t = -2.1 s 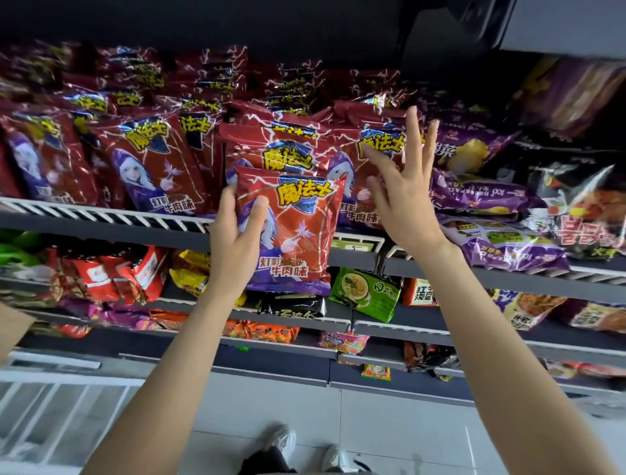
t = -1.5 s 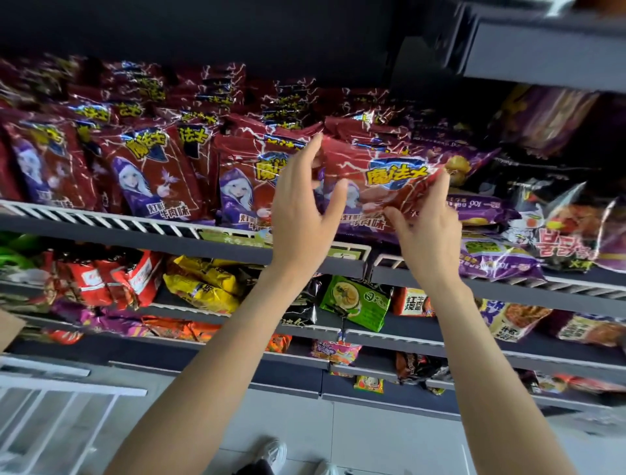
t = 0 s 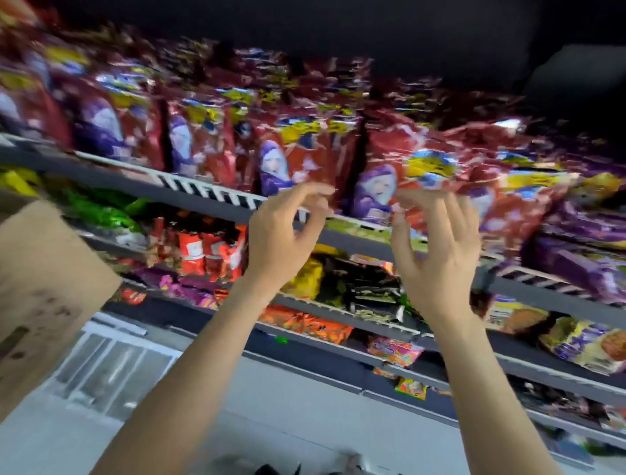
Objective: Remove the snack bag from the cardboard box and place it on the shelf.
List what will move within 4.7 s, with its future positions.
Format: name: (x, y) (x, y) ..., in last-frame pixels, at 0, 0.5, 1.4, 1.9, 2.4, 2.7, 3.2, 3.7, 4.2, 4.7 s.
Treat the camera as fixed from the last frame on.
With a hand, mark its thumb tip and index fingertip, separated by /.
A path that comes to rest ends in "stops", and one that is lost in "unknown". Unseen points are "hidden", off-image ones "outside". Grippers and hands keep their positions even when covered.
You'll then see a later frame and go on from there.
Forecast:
red and purple snack bag: hidden hidden (17, 322) outside outside outside outside outside (256, 280) (412, 227)
red and purple snack bag: hidden hidden (71, 281) (22, 303) (23, 308) outside outside (141, 230) (386, 318) (547, 216)
left hand: (324, 197)/(330, 186) outside outside outside outside outside outside outside (252, 235)/(255, 220) (427, 214)/(411, 168)
right hand: (405, 207)/(402, 197) outside (28, 266)/(17, 270) outside (7, 304)/(23, 296) outside outside (122, 216)/(128, 194) (404, 310)/(415, 287) (584, 224)/(611, 195)

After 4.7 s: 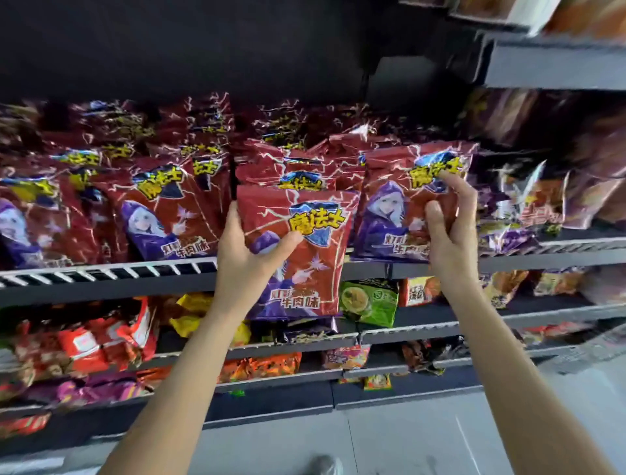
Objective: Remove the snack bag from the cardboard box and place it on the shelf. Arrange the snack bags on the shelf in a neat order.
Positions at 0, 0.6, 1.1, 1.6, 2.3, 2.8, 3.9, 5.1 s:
red and purple snack bag: (295, 252) (310, 243) (343, 227) (343, 227) (182, 205) (176, 205) (191, 214) (160, 209)
red and purple snack bag: (409, 203) (374, 192) (375, 182) (401, 197) (385, 205) stops
left hand: (305, 235)/(275, 196) (320, 228)/(282, 199) (346, 212)/(309, 188) (340, 216)/(314, 188) (56, 201)/(81, 189) (152, 220)/(112, 176) (181, 213)/(166, 168) (114, 176)/(123, 161)
right hand: (433, 203)/(440, 176) (356, 226)/(396, 169) (367, 230)/(385, 169) (400, 222)/(414, 197) (200, 216)/(220, 210) (171, 227)/(216, 189) (184, 239)/(218, 241) (195, 175)/(196, 165)

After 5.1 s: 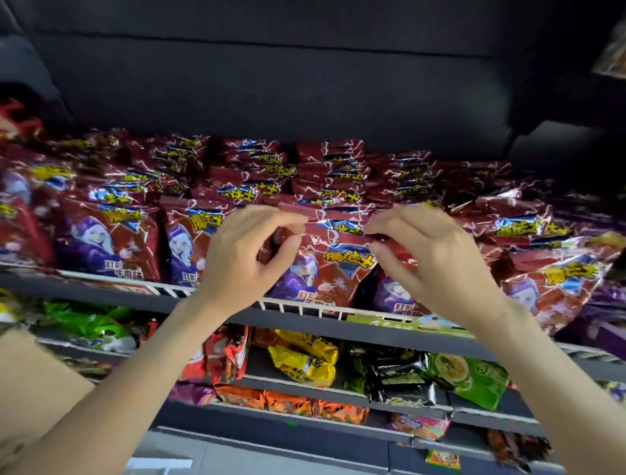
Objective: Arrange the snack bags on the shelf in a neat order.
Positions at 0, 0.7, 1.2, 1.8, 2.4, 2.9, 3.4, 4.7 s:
left hand: (298, 231)/(303, 216) (77, 115)/(94, 114) (99, 127)/(108, 118) (109, 127)/(111, 122) (113, 130)/(116, 126) (113, 117)/(119, 115) (170, 135)/(182, 128) (220, 132)/(232, 127)
right hand: (372, 241)/(366, 227) (156, 126)/(149, 123) (149, 124)/(145, 119) (159, 120)/(155, 118) (153, 124)/(161, 125) (158, 110)/(156, 103) (243, 136)/(248, 130) (302, 119)/(305, 124)

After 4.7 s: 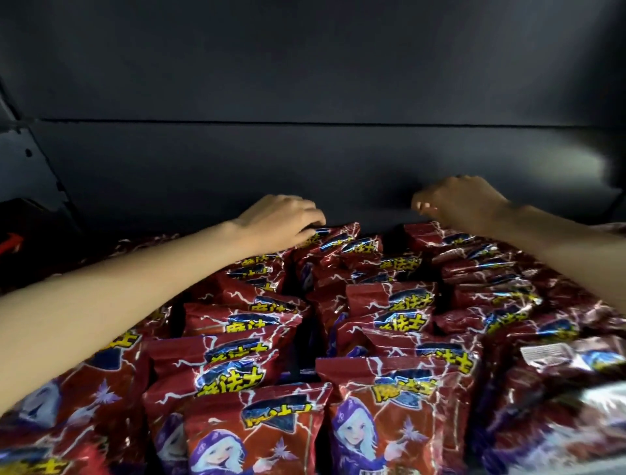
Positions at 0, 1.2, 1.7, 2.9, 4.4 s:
left hand: (319, 227)/(326, 216) (337, 268)/(363, 266) (373, 228)/(373, 227) (424, 257)/(455, 270) (501, 240)/(478, 232)
right hand: (421, 201)/(416, 204) (378, 215)/(372, 212) (446, 216)/(440, 208) (457, 211)/(451, 212) (570, 211)/(550, 209)

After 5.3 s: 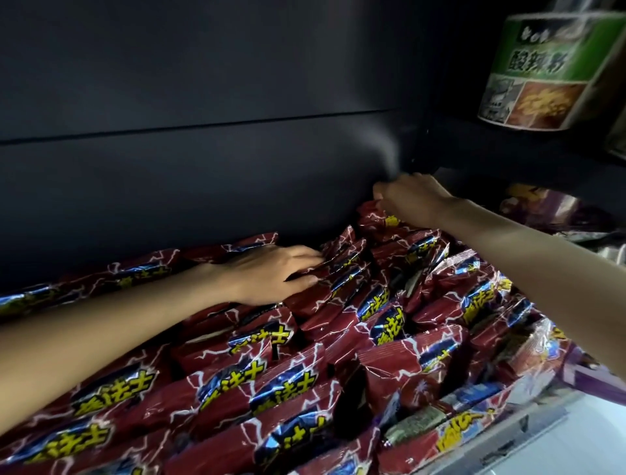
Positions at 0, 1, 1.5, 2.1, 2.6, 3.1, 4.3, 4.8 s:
left hand: (318, 278)/(327, 255) (301, 273)/(316, 244) (193, 255)/(215, 234) outside outside outside outside outside
right hand: (378, 199)/(380, 194) (316, 231)/(312, 216) (277, 222)/(264, 214) outside outside outside (28, 311)/(37, 296) outside/(13, 280)

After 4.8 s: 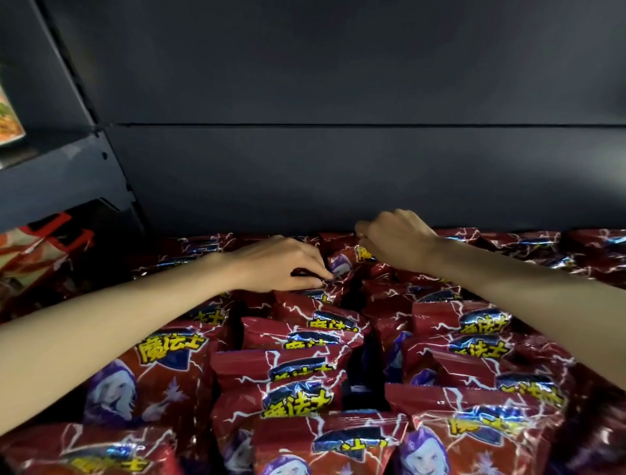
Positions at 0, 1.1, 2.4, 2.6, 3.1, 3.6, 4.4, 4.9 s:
left hand: (324, 281)/(336, 270) (411, 262)/(418, 242) (428, 285)/(434, 270) (429, 281)/(434, 261) (462, 244)/(455, 244) (485, 263)/(491, 253) (501, 253)/(502, 240) (543, 255)/(529, 258)
right hand: (363, 228)/(360, 225) (470, 267)/(459, 247) (446, 244)/(449, 235) (449, 258)/(445, 245) (548, 245)/(537, 245) (548, 266)/(534, 266) (511, 248)/(506, 242) (625, 240)/(609, 240)

